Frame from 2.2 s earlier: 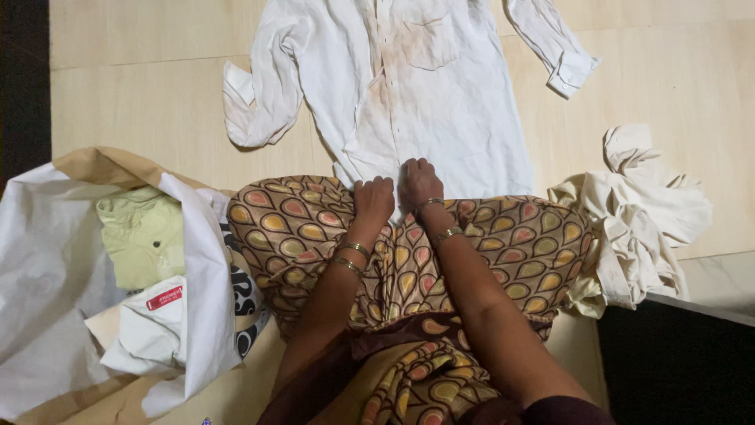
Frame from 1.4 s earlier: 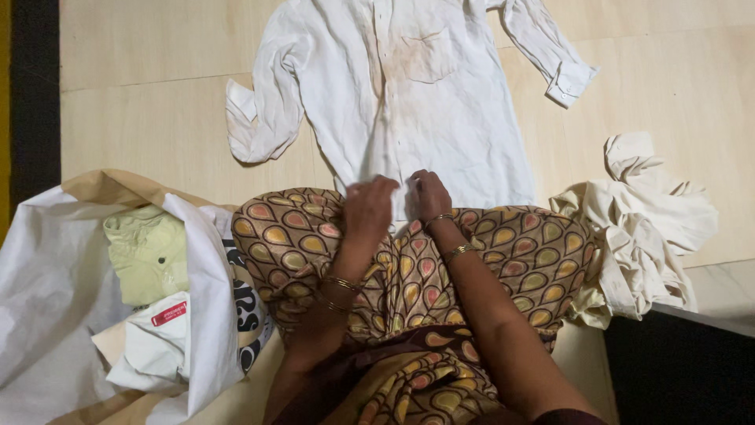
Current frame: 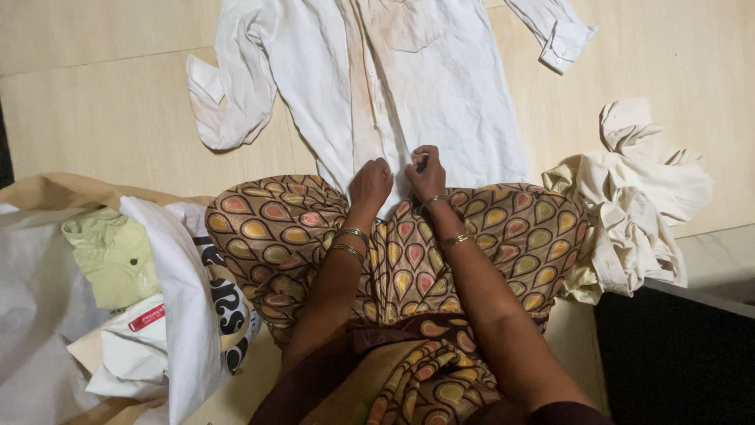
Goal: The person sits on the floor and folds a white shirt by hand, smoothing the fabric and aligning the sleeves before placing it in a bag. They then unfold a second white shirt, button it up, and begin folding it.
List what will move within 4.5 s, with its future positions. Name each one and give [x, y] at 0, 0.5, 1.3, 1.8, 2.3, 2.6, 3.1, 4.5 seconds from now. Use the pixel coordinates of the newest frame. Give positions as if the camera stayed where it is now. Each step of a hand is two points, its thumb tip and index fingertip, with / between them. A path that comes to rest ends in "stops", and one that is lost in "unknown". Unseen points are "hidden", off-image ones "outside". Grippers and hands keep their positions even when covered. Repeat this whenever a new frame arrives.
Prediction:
white stained button-up shirt: [383, 65] [383, 65] [379, 66] [375, 65] [372, 70] [375, 77] [388, 138] [385, 132]
left hand: [391, 174]/[386, 172] [398, 166]/[396, 164] [395, 167]/[396, 165] [393, 164]/[387, 155] [347, 177]/[330, 167] [261, 144]/[244, 130] [330, 234]/[312, 212] [394, 189]/[390, 188]
right hand: [407, 168]/[417, 153] [409, 172]/[418, 153] [400, 171]/[406, 157] [403, 171]/[406, 162] [494, 163]/[507, 162] [568, 131]/[579, 117] [558, 236]/[578, 211] [404, 190]/[407, 180]

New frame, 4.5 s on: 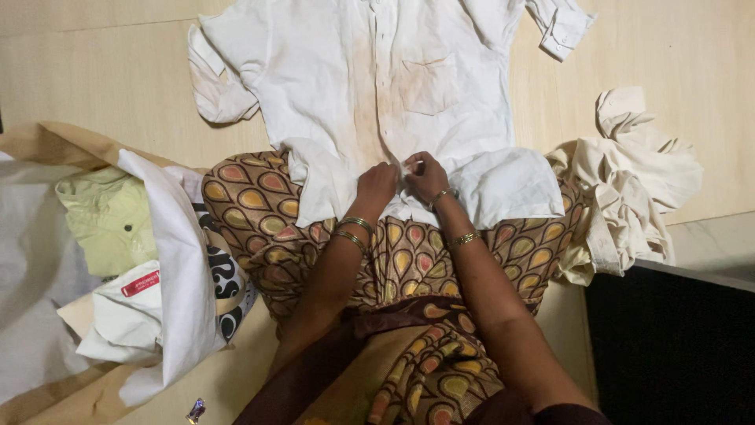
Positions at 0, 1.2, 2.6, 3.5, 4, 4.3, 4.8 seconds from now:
white stained button-up shirt: [389, 116] [388, 114] [393, 127] [390, 126] [390, 124] [391, 124] [399, 138]
left hand: [396, 174]/[392, 173] [395, 166]/[395, 164] [401, 193]/[396, 191] [395, 157]/[395, 153] [396, 153]/[395, 152] [395, 150]/[392, 143] [405, 195]/[403, 193]
right hand: [406, 176]/[410, 165] [399, 170]/[404, 159] [399, 161]/[408, 146] [401, 154]/[407, 153] [400, 156]/[405, 155] [401, 156]/[406, 150] [400, 160]/[409, 147]

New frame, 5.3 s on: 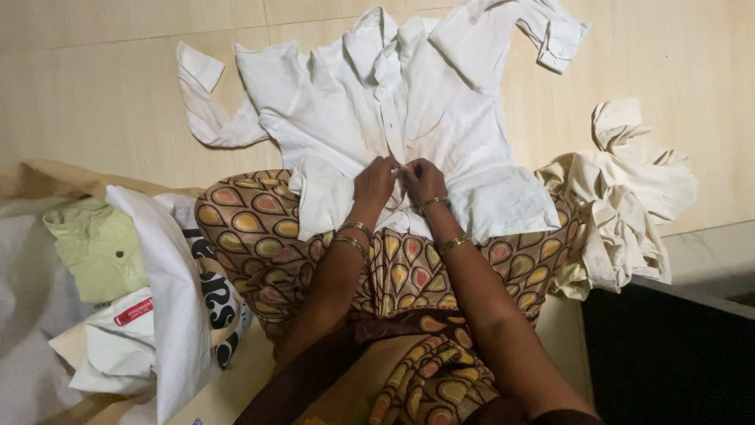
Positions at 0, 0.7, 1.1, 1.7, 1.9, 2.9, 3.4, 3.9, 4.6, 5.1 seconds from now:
left hand: [396, 173]/[393, 166] [397, 172]/[397, 168] [398, 172]/[397, 169] [398, 178]/[397, 170] [402, 203]/[399, 200] [387, 169]/[392, 157] [391, 165]/[391, 163] [390, 165]/[390, 158] [391, 161]/[388, 154] [368, 183]/[350, 162]
right hand: [404, 168]/[408, 171] [404, 175]/[408, 166] [403, 175]/[406, 170] [404, 174]/[405, 174] [400, 173]/[411, 166] [396, 171]/[401, 155] [401, 164]/[405, 162] [402, 166]/[403, 166] [397, 164]/[401, 161] [403, 177]/[405, 167]

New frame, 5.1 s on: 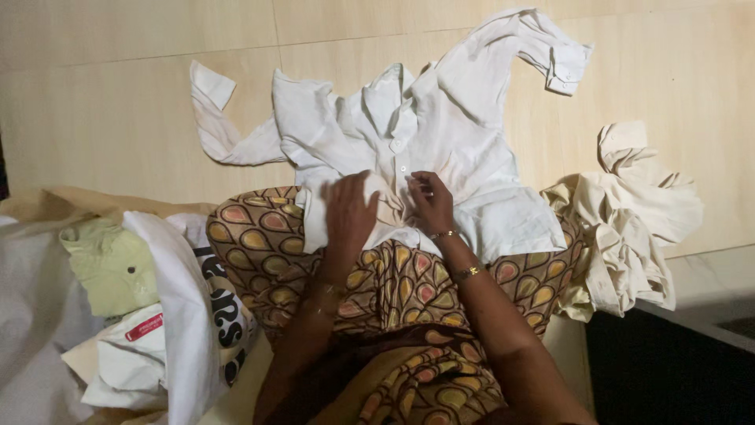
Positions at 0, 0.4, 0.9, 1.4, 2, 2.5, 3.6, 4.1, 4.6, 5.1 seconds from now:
white stained button-up shirt: [403, 171] [407, 195] [441, 203] [439, 200] [506, 225] [478, 210] [445, 311] [453, 78] [420, 93] [417, 86]
left hand: [377, 194]/[361, 173] [358, 252]/[350, 241] [439, 285]/[439, 264] [371, 228]/[362, 198] [447, 120]/[447, 118] [441, 153]/[438, 144] [138, 267]/[153, 214] outside [376, 215]/[366, 214] [400, 204]/[382, 202]
right hand: [412, 188]/[414, 178] [407, 271]/[421, 239] [491, 280]/[503, 263] [515, 295]/[512, 269] [686, 400]/[703, 386] [625, 363]/[644, 329] [738, 316]/[746, 303] outside [452, 190]/[466, 158] [453, 198]/[460, 171]

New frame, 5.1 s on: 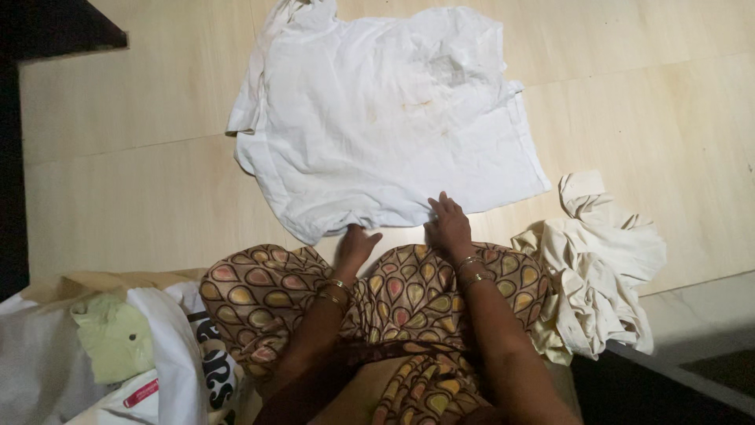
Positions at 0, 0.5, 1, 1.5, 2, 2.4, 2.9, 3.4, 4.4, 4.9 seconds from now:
white stained button-up shirt: [383, 128] [381, 125] [389, 126] [400, 130] [387, 129] [361, 133] [353, 134] [351, 132] [359, 138] [358, 137]
left hand: [379, 235]/[364, 235] [321, 212]/[312, 203] [219, 260]/[221, 240] [284, 332]/[263, 280] [318, 189]/[292, 166] [366, 207]/[362, 181] [407, 258]/[420, 237] stops
right hand: [427, 226]/[431, 199] [429, 223]/[431, 201] [433, 221]/[435, 199] [431, 236]/[436, 227] [452, 211]/[461, 194] [459, 210]/[469, 193] [498, 139]/[495, 135] [441, 137]/[448, 126] [511, 110]/[516, 111] [501, 55]/[500, 61]

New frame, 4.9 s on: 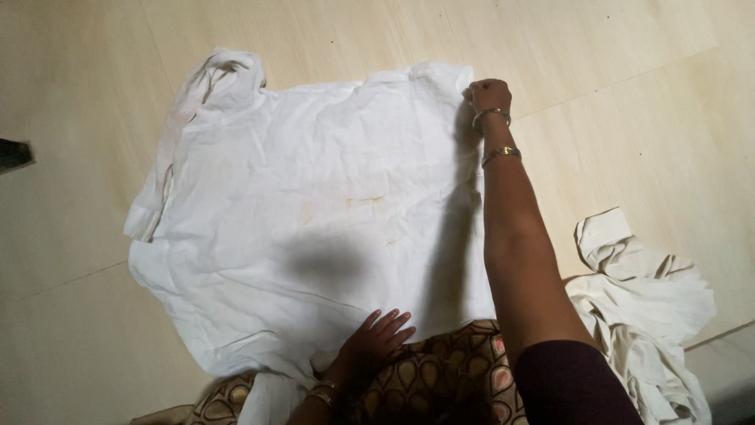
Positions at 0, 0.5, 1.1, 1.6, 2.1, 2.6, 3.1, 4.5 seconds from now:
white stained button-up shirt: [324, 218] [330, 212] [317, 212] [323, 208] [322, 210] [322, 214] [327, 212] [332, 151]
left hand: [403, 350]/[411, 329] [403, 348]/[414, 328] [403, 347]/[412, 321] [401, 343]/[413, 319] [400, 345]/[412, 321] [401, 345]/[412, 321] [386, 331]/[393, 310] [295, 178]/[262, 149]
right hand: [474, 87]/[474, 93] [491, 39]/[502, 28] [479, 183]/[485, 184] [492, 176]/[496, 177] [492, 161]/[499, 164] [477, 175]/[487, 165] [421, 217]/[440, 187] [409, 132]/[426, 99]

